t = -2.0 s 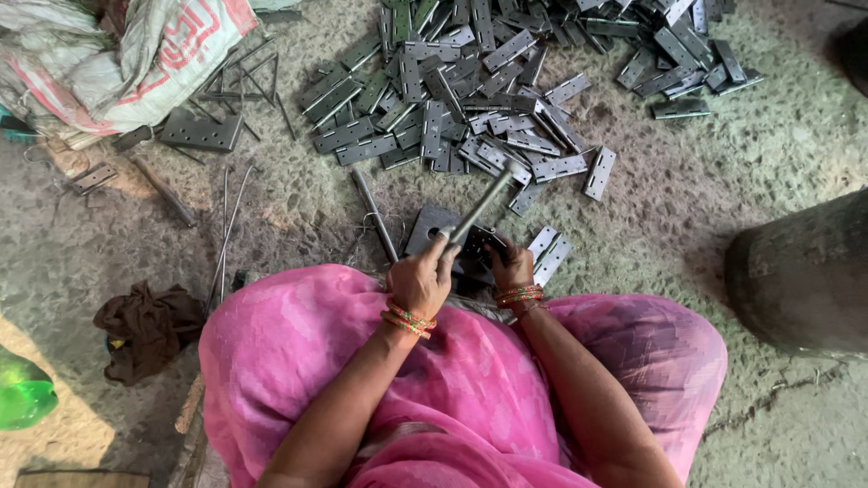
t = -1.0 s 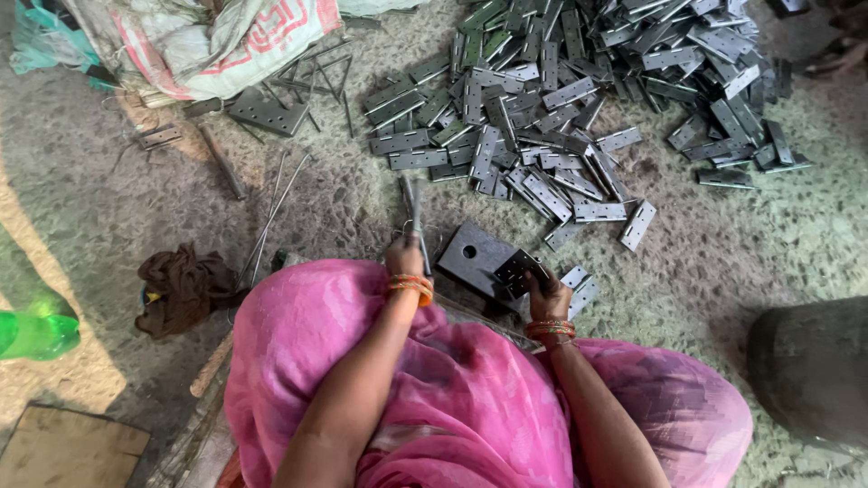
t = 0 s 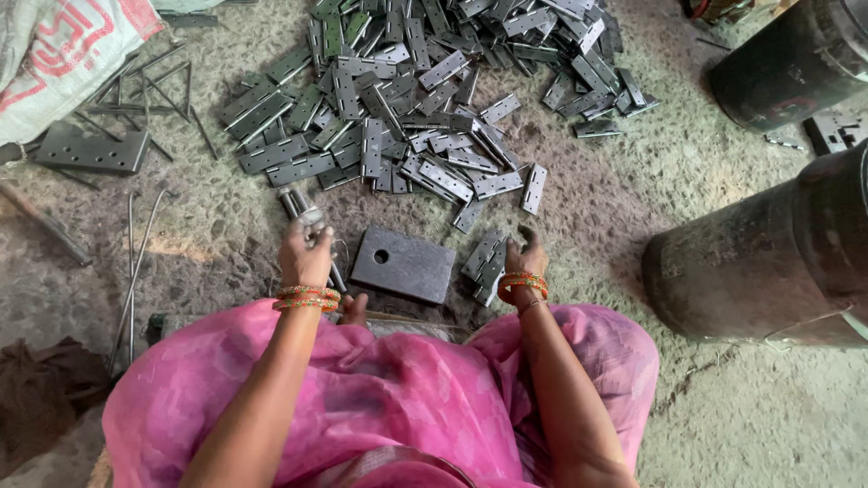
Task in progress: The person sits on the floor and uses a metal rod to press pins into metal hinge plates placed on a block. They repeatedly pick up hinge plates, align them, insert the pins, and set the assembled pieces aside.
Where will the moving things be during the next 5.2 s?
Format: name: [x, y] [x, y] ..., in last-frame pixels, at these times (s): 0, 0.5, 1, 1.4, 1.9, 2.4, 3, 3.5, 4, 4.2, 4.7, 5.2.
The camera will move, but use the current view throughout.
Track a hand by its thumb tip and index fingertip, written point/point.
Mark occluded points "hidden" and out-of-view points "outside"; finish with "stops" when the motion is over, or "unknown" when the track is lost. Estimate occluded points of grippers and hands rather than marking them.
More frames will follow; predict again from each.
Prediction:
steel rod with bolt head: [301, 228] [304, 247] stops
steel hinge: [498, 184] [498, 184] [498, 184] [504, 187] [425, 227] [382, 243] [366, 218] [395, 248] [375, 195] [387, 238] [413, 262] [420, 248]
left hand: [329, 232]/[320, 218] [365, 234]/[367, 226] [373, 237]/[379, 235] [373, 240]/[378, 239] [377, 244]/[369, 224] [382, 260]/[382, 250] [363, 242]/[360, 233] [405, 263]/[399, 267] [372, 217]/[365, 212] [376, 268]/[374, 256] [414, 295]/[409, 280] [426, 281]/[410, 263]
right hand: [511, 239]/[523, 227] [497, 210]/[499, 208] [490, 187]/[517, 203] [492, 197]/[508, 209] [450, 226]/[447, 222] [448, 218]/[419, 232] [436, 260]/[427, 264] [422, 273]/[417, 275] [421, 273]/[416, 273] [419, 272]/[413, 274] [425, 264]/[416, 276] [431, 259]/[419, 262]

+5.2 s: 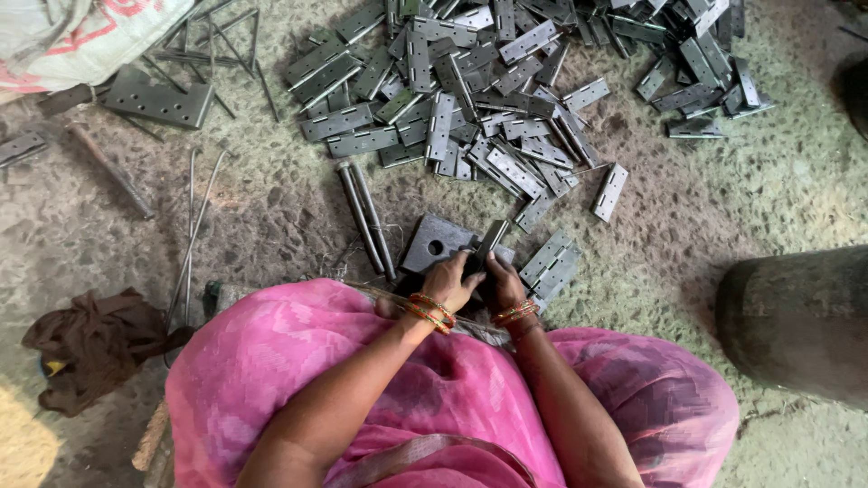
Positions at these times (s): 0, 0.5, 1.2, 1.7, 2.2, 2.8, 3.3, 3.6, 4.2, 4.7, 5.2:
steel rod with bolt head: [361, 218] [361, 218] [361, 218] [361, 218] [361, 218] [336, 215] [356, 175] [458, 116] [454, 131] [424, 161] [413, 210]
steel hinge: [490, 244] [514, 257] [500, 228] [450, 214] [443, 219] [442, 220] [443, 220] [462, 224] [452, 224] [439, 222] [437, 223]
left hand: [486, 277]/[471, 253] [416, 229]/[406, 226] [362, 246]/[351, 239] [364, 256]/[345, 241] [364, 255]/[343, 240] [347, 238]/[339, 243] [358, 207]/[355, 209] [417, 190]/[409, 158] [415, 204]/[410, 176] [402, 203]/[396, 193] [396, 236]/[394, 232]
right hand: [494, 253]/[479, 253] [521, 254]/[500, 249] [491, 245]/[506, 231] [457, 233]/[460, 205] [452, 235]/[453, 210] [456, 231]/[454, 211] [454, 233]/[455, 213] stops

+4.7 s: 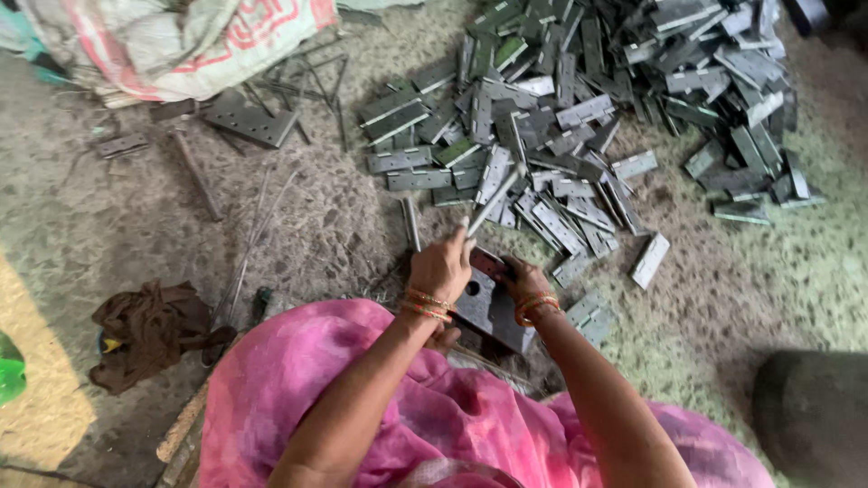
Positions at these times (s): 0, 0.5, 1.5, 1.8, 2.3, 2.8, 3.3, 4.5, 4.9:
steel rod with bolt head: [491, 206] [469, 250] [481, 257] [484, 269] [452, 250] [455, 240] [469, 265] [509, 258] [529, 274]
steel hinge: [490, 264] [490, 265] [507, 272] [501, 269] [494, 272] [503, 277] [511, 278] [537, 299] [538, 307]
left hand: [467, 242]/[463, 231] [450, 271]/[449, 267] [464, 278]/[453, 276] [465, 284]/[454, 277] [445, 272]/[435, 279] [450, 255]/[437, 266] [453, 283]/[438, 282] [491, 279]/[473, 272] [497, 293]/[476, 288]
right hand: [494, 273]/[502, 255] [497, 276]/[504, 260] [510, 282]/[509, 269] [507, 280]/[507, 268] [494, 296]/[511, 262] [507, 291]/[515, 276] [505, 296]/[506, 284] [531, 314]/[551, 313] [530, 321]/[548, 334]

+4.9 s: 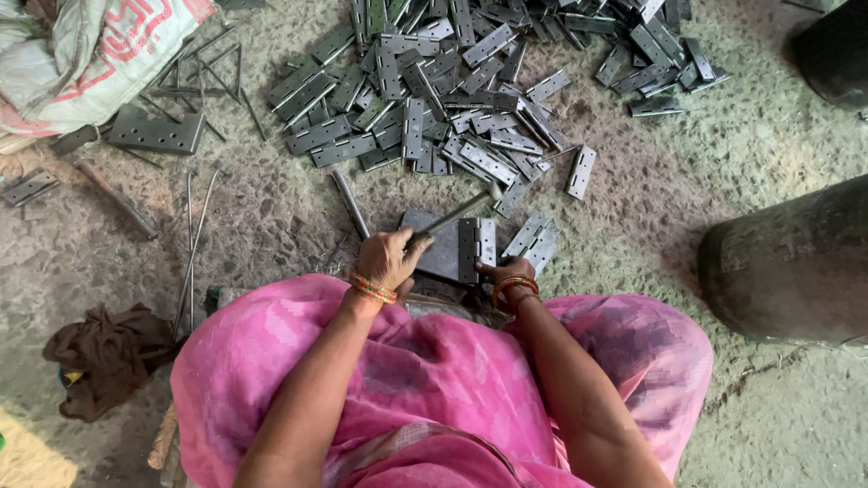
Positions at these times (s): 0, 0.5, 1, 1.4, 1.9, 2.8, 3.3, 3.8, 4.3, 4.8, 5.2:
steel rod with bolt head: [449, 218] [447, 244] [428, 228] [305, 216] [302, 222] [323, 218] stops
steel hinge: [476, 249] [479, 250] [480, 249] [497, 236] [530, 232] [534, 232] [513, 236] stops
steel hinge: [412, 129] [412, 129] [412, 129] [412, 129] [412, 129] [412, 129] [412, 129] [391, 147] [391, 153] [381, 210] [371, 224]
left hand: [425, 244]/[407, 246] [431, 252]/[413, 254] [409, 242]/[392, 255] [318, 226]/[326, 248] [334, 234]/[329, 257] [347, 239]/[339, 246] [371, 215]/[369, 206] [365, 207]/[365, 208] [368, 201]/[367, 202] [380, 209]/[373, 217] [391, 221]/[377, 227]
right hand: [477, 266]/[499, 275] [479, 266]/[500, 275] [476, 268]/[493, 273] [511, 237]/[509, 241] [538, 236]/[539, 239] [516, 234]/[522, 227] [453, 197]/[455, 188] [393, 171]/[419, 162] [394, 179]/[421, 164] [385, 232]/[389, 225] [375, 250]/[378, 242]

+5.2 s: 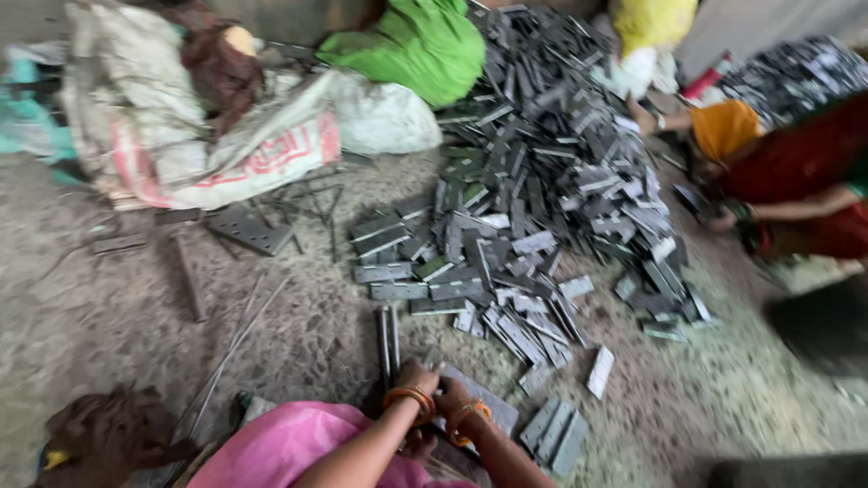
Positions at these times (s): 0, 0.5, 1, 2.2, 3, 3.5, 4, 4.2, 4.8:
steel hinge: [434, 369] [447, 342] [480, 362] [467, 368] [534, 372] [525, 382] [538, 380] [554, 382] [551, 419]
left hand: [440, 367]/[423, 370] [438, 351]/[427, 344] [445, 376]/[441, 363] [444, 400]/[435, 390] [500, 407]/[485, 393] [506, 408]/[494, 400] [412, 361]/[414, 360] [418, 391]/[420, 391] [368, 367]/[366, 370]
right hand: [423, 394]/[426, 386] [522, 436]/[518, 423] [499, 414]/[495, 406] [481, 422]/[479, 414] [500, 397]/[503, 385] [510, 391]/[509, 383] [519, 392]/[528, 381] [533, 391]/[542, 381] [534, 423]/[551, 408]

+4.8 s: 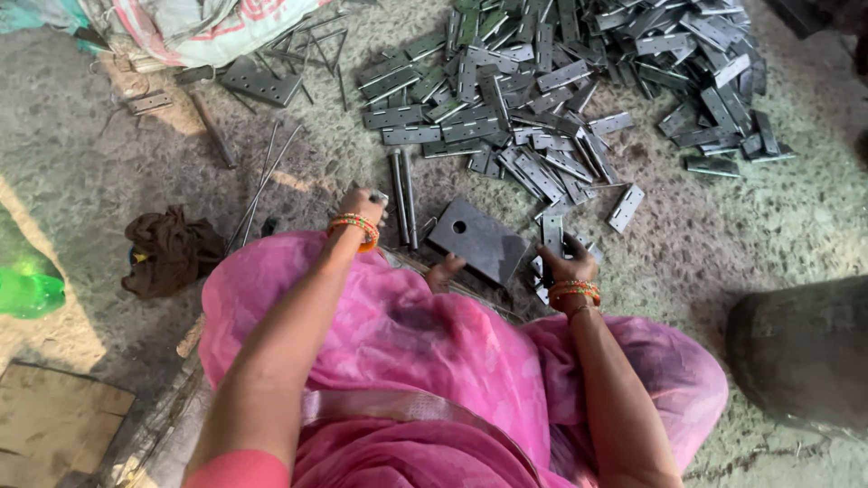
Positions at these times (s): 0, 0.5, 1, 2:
steel hinge: [552, 237] [518, 237] [516, 224] [487, 213]
left hand: [387, 200]/[387, 204] [400, 217]/[389, 213] [404, 227]/[391, 206] [411, 218]/[396, 217]
right hand: [540, 248]/[561, 237] [510, 250]/[530, 234] [508, 240]/[527, 221] [493, 226]/[498, 206]

